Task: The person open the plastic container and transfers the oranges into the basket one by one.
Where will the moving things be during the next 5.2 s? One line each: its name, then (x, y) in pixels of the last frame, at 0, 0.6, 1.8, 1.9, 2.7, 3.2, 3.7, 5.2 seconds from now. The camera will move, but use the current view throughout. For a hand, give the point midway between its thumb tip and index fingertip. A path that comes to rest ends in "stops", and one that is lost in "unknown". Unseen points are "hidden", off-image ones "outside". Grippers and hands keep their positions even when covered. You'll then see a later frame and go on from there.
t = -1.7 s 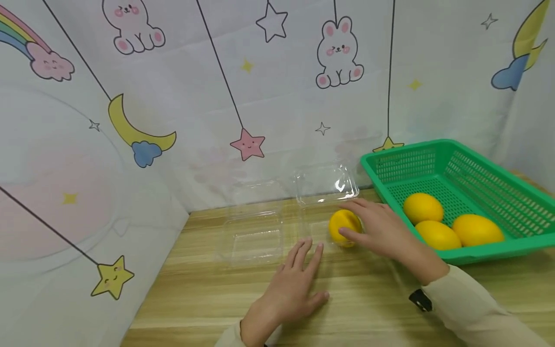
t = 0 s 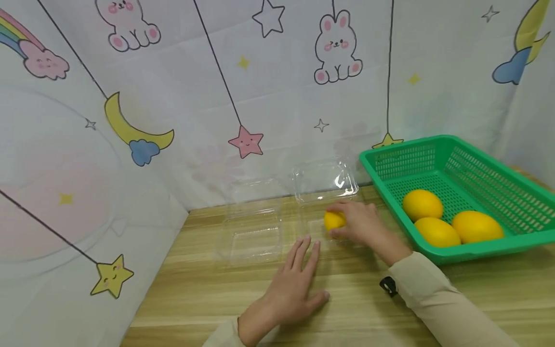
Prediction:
orange: (338, 221) (337, 221) (369, 194) (374, 193) (426, 178) (449, 179) (453, 190) (444, 200)
right hand: (322, 219) (321, 219) (354, 196) (359, 195) (409, 181) (433, 179) (439, 188) (434, 197)

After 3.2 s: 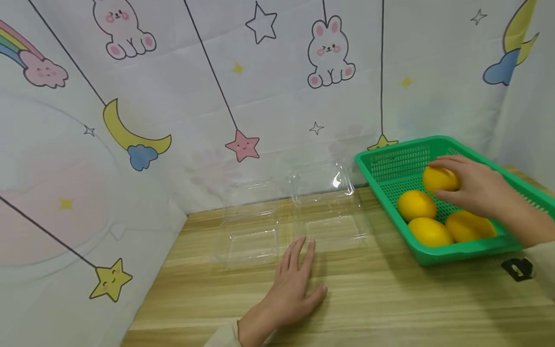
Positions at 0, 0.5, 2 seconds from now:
orange: (441, 179) (447, 190) (438, 200)
right hand: (425, 180) (432, 188) (427, 197)

